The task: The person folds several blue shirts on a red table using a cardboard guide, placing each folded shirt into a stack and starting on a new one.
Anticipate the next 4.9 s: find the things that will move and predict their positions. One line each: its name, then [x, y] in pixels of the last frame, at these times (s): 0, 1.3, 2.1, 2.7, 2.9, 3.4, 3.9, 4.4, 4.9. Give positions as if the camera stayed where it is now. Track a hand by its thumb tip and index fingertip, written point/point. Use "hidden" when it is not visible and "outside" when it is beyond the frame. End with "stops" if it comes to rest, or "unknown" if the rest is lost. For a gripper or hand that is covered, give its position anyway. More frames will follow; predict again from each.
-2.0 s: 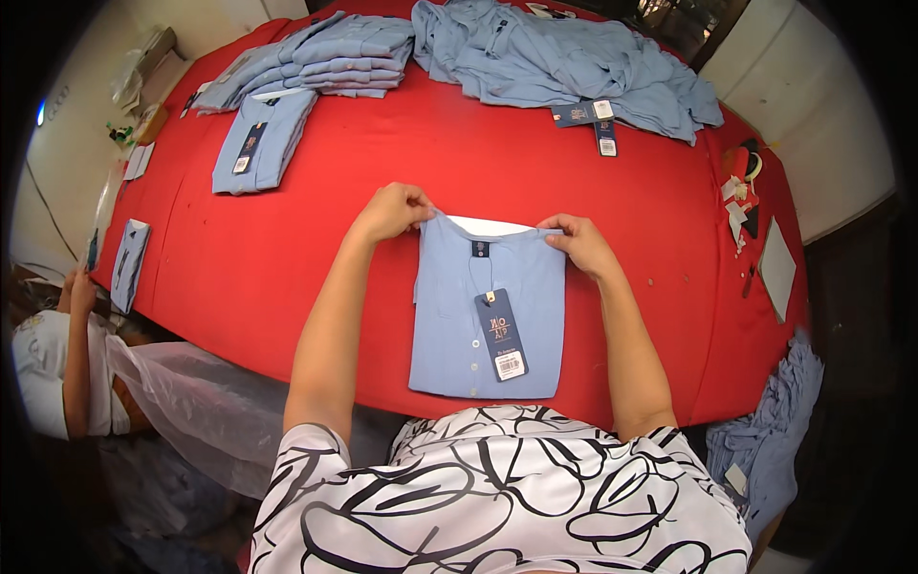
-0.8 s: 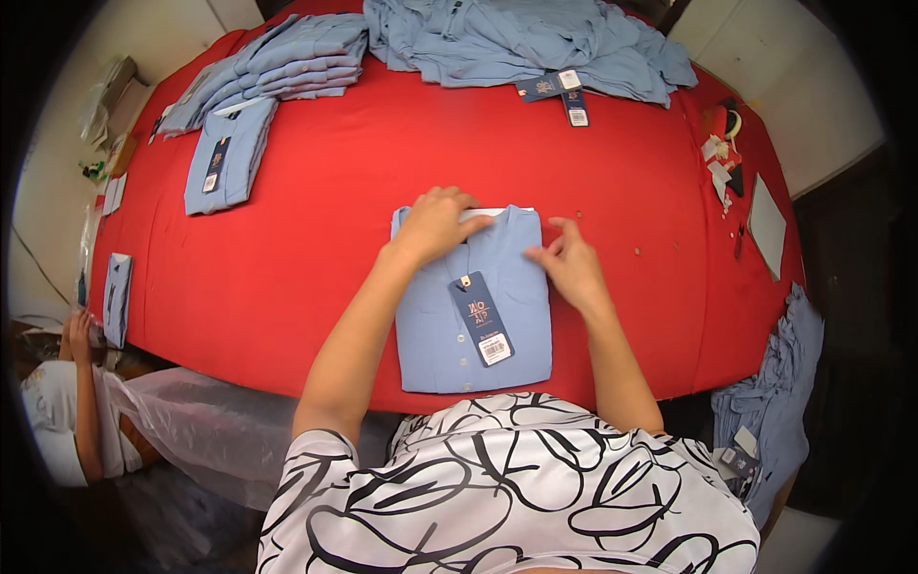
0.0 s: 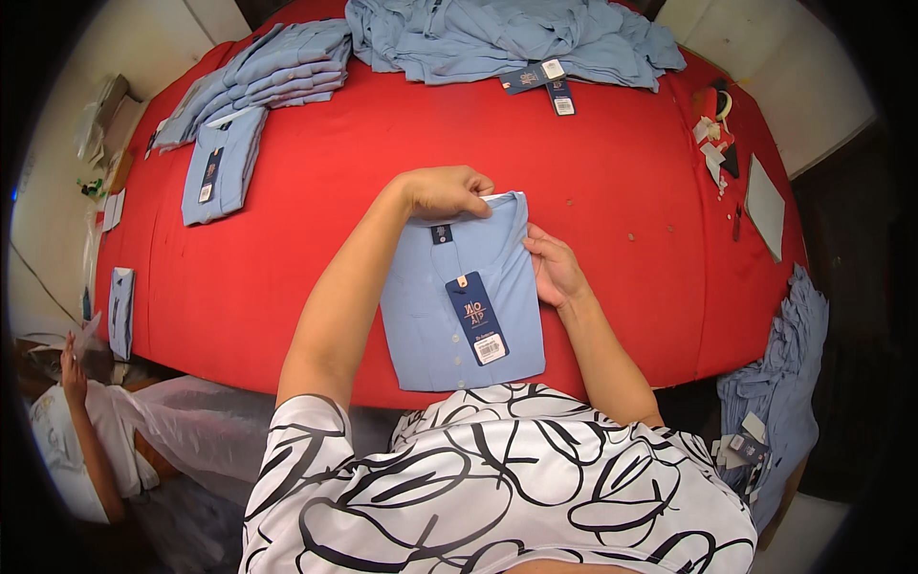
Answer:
light blue shirt with tag: [462, 294] [457, 304] [454, 304] [411, 296] [335, 199] [306, 169] [298, 150] stops
light blue shirt with tag: [502, 34] [502, 34] [502, 34] [502, 34] [502, 34] [502, 34] [494, 35] [539, 232] [539, 259]
left hand: [487, 215]/[475, 214] [400, 240]/[399, 218] [394, 352]/[383, 353] [373, 220]/[377, 198] [300, 139]/[301, 120] [268, 136]/[264, 123] [304, 114]/[303, 113] [489, 304]/[489, 285] [362, 192]/[366, 183]
right hand: [525, 235]/[501, 222] [510, 230]/[499, 208] [511, 227]/[499, 209] [487, 240]/[480, 220] [403, 137]/[400, 129] [388, 79]/[387, 74] [537, 109]/[530, 105] [602, 317]/[594, 311] [730, 195]/[723, 179]

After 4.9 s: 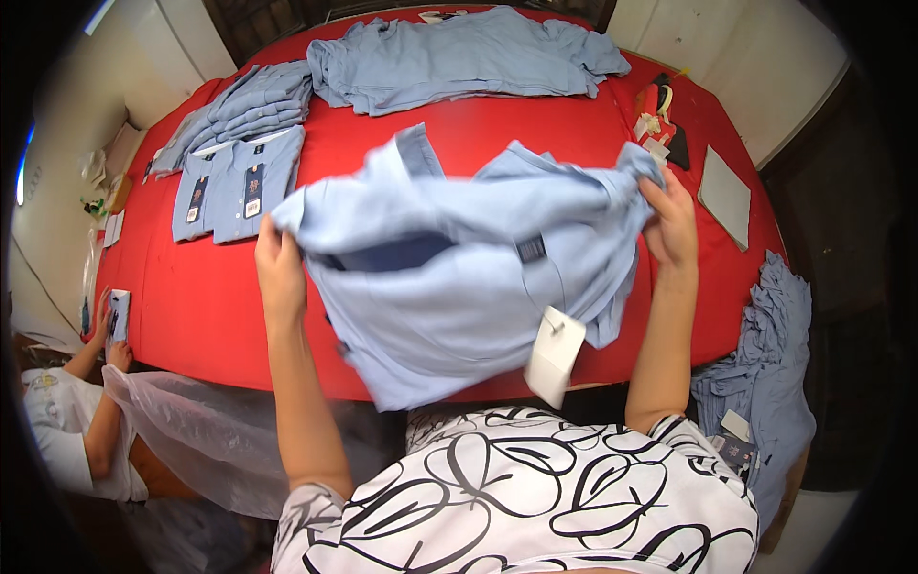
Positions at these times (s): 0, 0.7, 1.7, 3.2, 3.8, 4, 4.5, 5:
light blue shirt with tag: [459, 265] [473, 267] [474, 262] [485, 264] [472, 326] [469, 331] [424, 372] [394, 512]
left hand: [289, 213]/[295, 206] [403, 312]/[379, 265] [380, 345]/[363, 343] [376, 265]/[383, 246] [381, 296]/[374, 269] [511, 242]/[500, 213] [306, 320]/[288, 314] [93, 416]/[96, 386]
right hand: [643, 178]/[637, 164] [582, 285]/[593, 251] [585, 341]/[599, 332] [572, 205]/[575, 193] [650, 326]/[655, 322] [605, 319]/[626, 298] [573, 359]/[563, 346] [804, 326]/[804, 324]

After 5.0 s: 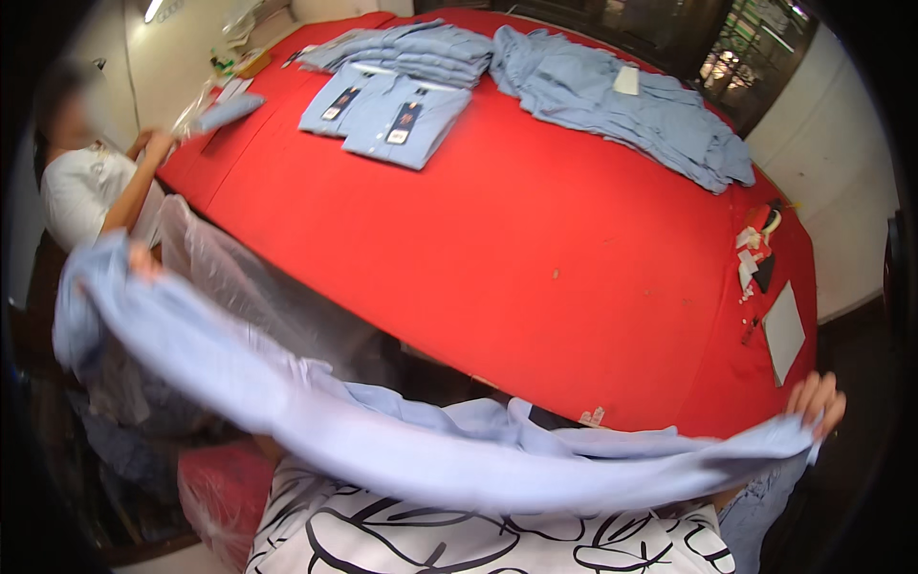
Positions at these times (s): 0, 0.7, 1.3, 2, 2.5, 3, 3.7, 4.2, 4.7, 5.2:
light blue shirt with tag: [430, 452] [585, 260] [575, 273] [580, 297] [569, 281] [578, 277] [603, 265] [585, 257] stops
cardboard sheet: [783, 331] [783, 331] [783, 331] [783, 331] [783, 331] [783, 331] [782, 332] [796, 301] [490, 240] [501, 228]
left hand: [148, 215]/[165, 195] [519, 262]/[518, 225] [433, 318]/[412, 313] [382, 328]/[385, 316] [474, 209]/[479, 192] [474, 158]/[464, 155] [442, 161]/[441, 147] [463, 187]/[456, 165] [413, 235]/[404, 230] [451, 222]/[445, 203]
right hand: [810, 438]/[810, 439] [639, 315]/[658, 297] [695, 401]/[700, 405] [680, 455]/[688, 455] [648, 372]/[672, 360] [680, 307]/[691, 293] [767, 311]/[778, 327] [805, 305]/[810, 301] [556, 211]/[547, 201] [560, 203]/[543, 190]

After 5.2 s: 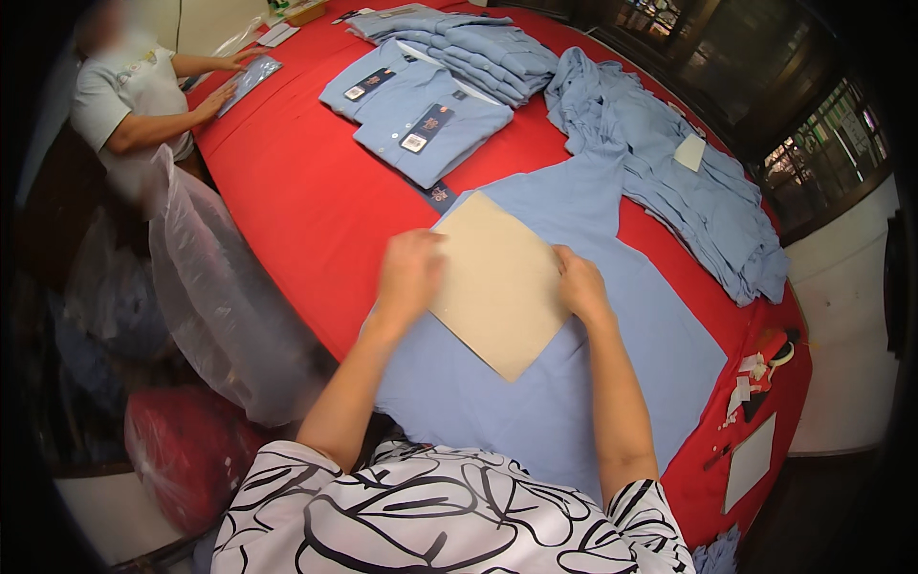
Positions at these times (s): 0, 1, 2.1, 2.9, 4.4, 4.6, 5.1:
light blue shirt with tag: [552, 366] [549, 360] [544, 379] [534, 397] [545, 353] [562, 371] [563, 354]
cardboard sheet: [495, 284] [493, 280] [464, 232] stops
left hand: [442, 262]/[441, 239] [500, 296]/[494, 248] [482, 284]/[490, 269] [461, 285]/[471, 266] [473, 244]/[462, 243] [471, 274]/[466, 255] [462, 222]/[457, 216]
right hand: [570, 274]/[557, 250] [604, 203]/[623, 193] [681, 363]/[683, 350] [663, 399]/[684, 392] [572, 386]/[590, 377] [543, 509]/[563, 501] [679, 439]/[683, 439]

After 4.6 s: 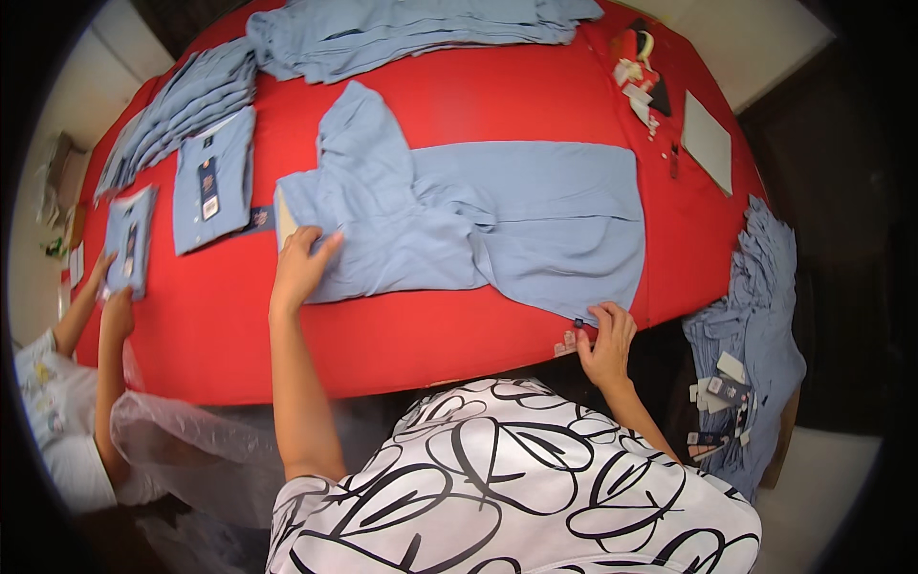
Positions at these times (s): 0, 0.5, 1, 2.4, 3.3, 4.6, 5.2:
light blue shirt with tag: [466, 222] [451, 215] [435, 215] [427, 208] [452, 212] [413, 207] [348, 220]
left hand: [335, 238]/[320, 231] [293, 214]/[286, 215] [298, 223]/[291, 225] [334, 199]/[316, 182] [421, 211]/[397, 169] [542, 204]/[493, 171] [292, 223]/[267, 227]
right hand: [585, 327]/[590, 306] [624, 174]/[628, 172] [585, 174]/[590, 162] [423, 253]/[411, 245] [612, 195]/[640, 190] [547, 168]/[525, 185] [430, 204]/[425, 181]

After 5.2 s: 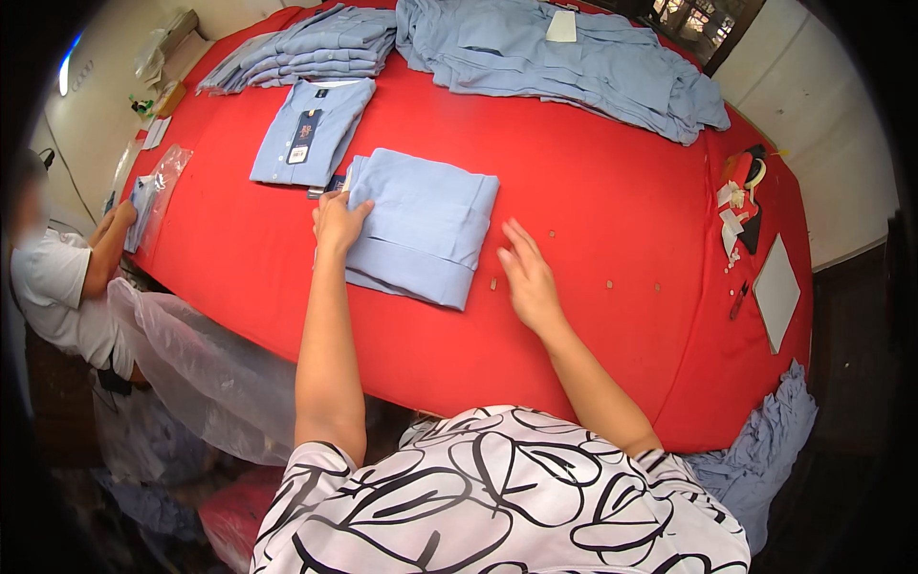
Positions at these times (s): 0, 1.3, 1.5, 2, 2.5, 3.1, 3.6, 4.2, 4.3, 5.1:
light blue shirt with tag: [420, 227] [458, 222] [456, 222] [462, 225] [461, 227] [443, 249] [468, 287] [465, 285] [457, 270] [331, 155]
left hand: [369, 205]/[345, 196] [415, 288]/[404, 285] [413, 285]/[407, 288] [421, 284]/[404, 296] [420, 289]/[397, 275] [332, 268]/[338, 235] [405, 206]/[407, 199] [402, 234]/[414, 208] [396, 216]/[411, 188] [326, 116]/[330, 104]
right hand: [500, 252]/[505, 228] [534, 264]/[535, 256] [528, 260]/[534, 266] [526, 262]/[542, 276] [522, 279]/[544, 269] [553, 251]/[545, 211] [529, 215]/[538, 203] [527, 255]/[521, 213] [522, 243]/[518, 200] [367, 141]/[377, 112]

